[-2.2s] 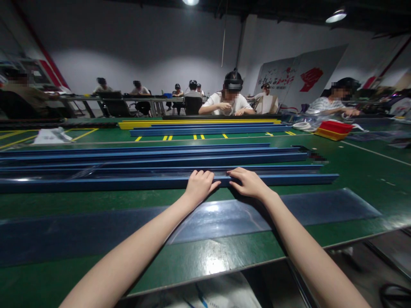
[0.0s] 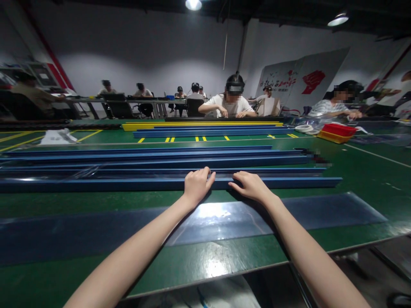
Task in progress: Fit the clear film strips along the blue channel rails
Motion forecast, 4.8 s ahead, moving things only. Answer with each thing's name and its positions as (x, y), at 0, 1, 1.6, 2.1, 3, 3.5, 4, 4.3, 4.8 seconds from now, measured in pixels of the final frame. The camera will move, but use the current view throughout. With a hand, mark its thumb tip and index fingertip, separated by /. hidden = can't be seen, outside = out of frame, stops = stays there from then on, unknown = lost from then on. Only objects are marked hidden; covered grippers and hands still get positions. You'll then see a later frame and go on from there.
left hand: (214, 174)/(209, 177) (203, 186)/(196, 182) stops
right hand: (230, 184)/(233, 184) (217, 184)/(224, 184) (216, 184)/(222, 182) (214, 184)/(220, 183) (222, 183)/(229, 184) (223, 184)/(229, 183) (221, 182)/(227, 184) (223, 182)/(229, 184) (222, 183)/(225, 182)

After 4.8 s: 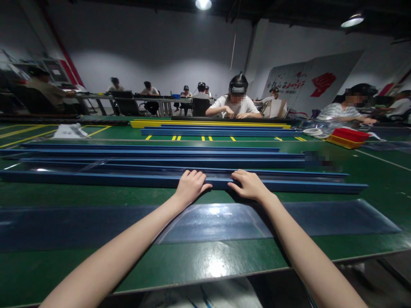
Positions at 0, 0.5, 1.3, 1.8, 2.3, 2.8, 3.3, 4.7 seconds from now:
long blue channel rail: (187, 183) (187, 184) (187, 183) (186, 183) (186, 183) (187, 183) (187, 183) (202, 183)
right hand: (229, 184)/(232, 183) (229, 184)/(228, 181) (229, 184)/(227, 179) (228, 183)/(226, 179) (229, 183)/(226, 179) (230, 184)/(229, 183) (222, 183)/(223, 184) (237, 182)/(239, 185)

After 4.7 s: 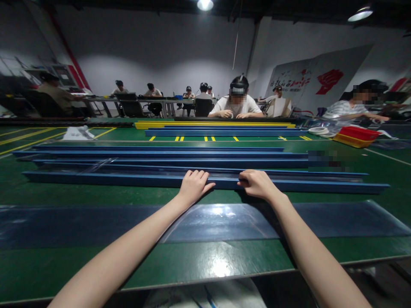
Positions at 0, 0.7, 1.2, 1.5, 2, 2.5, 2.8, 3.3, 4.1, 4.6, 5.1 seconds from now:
long blue channel rail: (205, 183) (206, 184) (206, 184) (215, 183) (215, 183) (214, 183) (217, 183) (221, 183) stops
right hand: (240, 182)/(243, 185) (225, 184)/(230, 182) (227, 182)/(232, 182) (235, 182)/(241, 184) (233, 183)/(238, 183) (228, 183)/(234, 183) (232, 183)/(237, 184) (235, 183)/(237, 182) (231, 185)/(230, 181) stops

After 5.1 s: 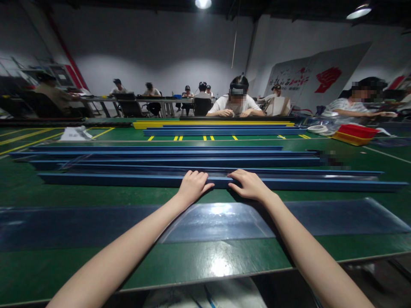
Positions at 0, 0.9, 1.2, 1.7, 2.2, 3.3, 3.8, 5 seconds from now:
long blue channel rail: (220, 182) (220, 182) (220, 182) (220, 182) (220, 182) (220, 182) (221, 182) (238, 181)
clear film strip: (223, 174) (222, 174) (222, 174) (222, 174) (222, 174) (222, 174) (221, 174) (234, 173)
right hand: (230, 184)/(228, 179) (230, 184)/(227, 177) (231, 183)/(228, 180) (231, 183)/(228, 181) (230, 184)/(228, 181) (230, 185)/(227, 180) (221, 182)/(224, 181) (232, 179)/(236, 182)

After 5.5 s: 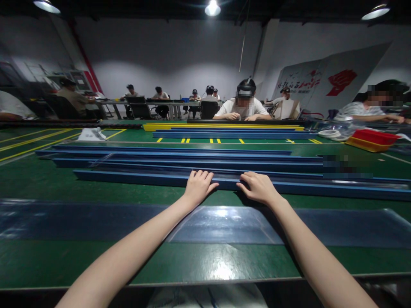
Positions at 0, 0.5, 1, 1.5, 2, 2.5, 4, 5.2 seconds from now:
long blue channel rail: (248, 185) (248, 185) (255, 185) (260, 186) stops
clear film strip: (243, 175) (243, 176) (249, 176) (254, 177) stops
right hand: (238, 183)/(242, 184) (231, 183)/(235, 184) (239, 183)/(244, 185) (244, 184)/(249, 184) (233, 185)/(239, 184) (233, 185)/(234, 182) (242, 184)/(246, 187) (236, 186)/(234, 181)

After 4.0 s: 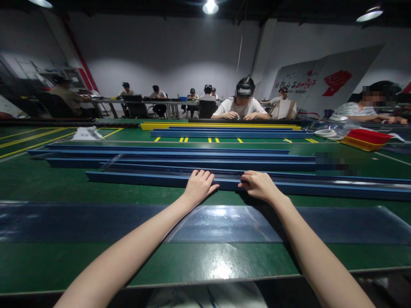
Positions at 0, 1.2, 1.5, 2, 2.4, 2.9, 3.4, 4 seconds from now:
right hand: (240, 184)/(244, 187) (235, 185)/(233, 181) (235, 185)/(233, 181) (235, 185)/(232, 180) stops

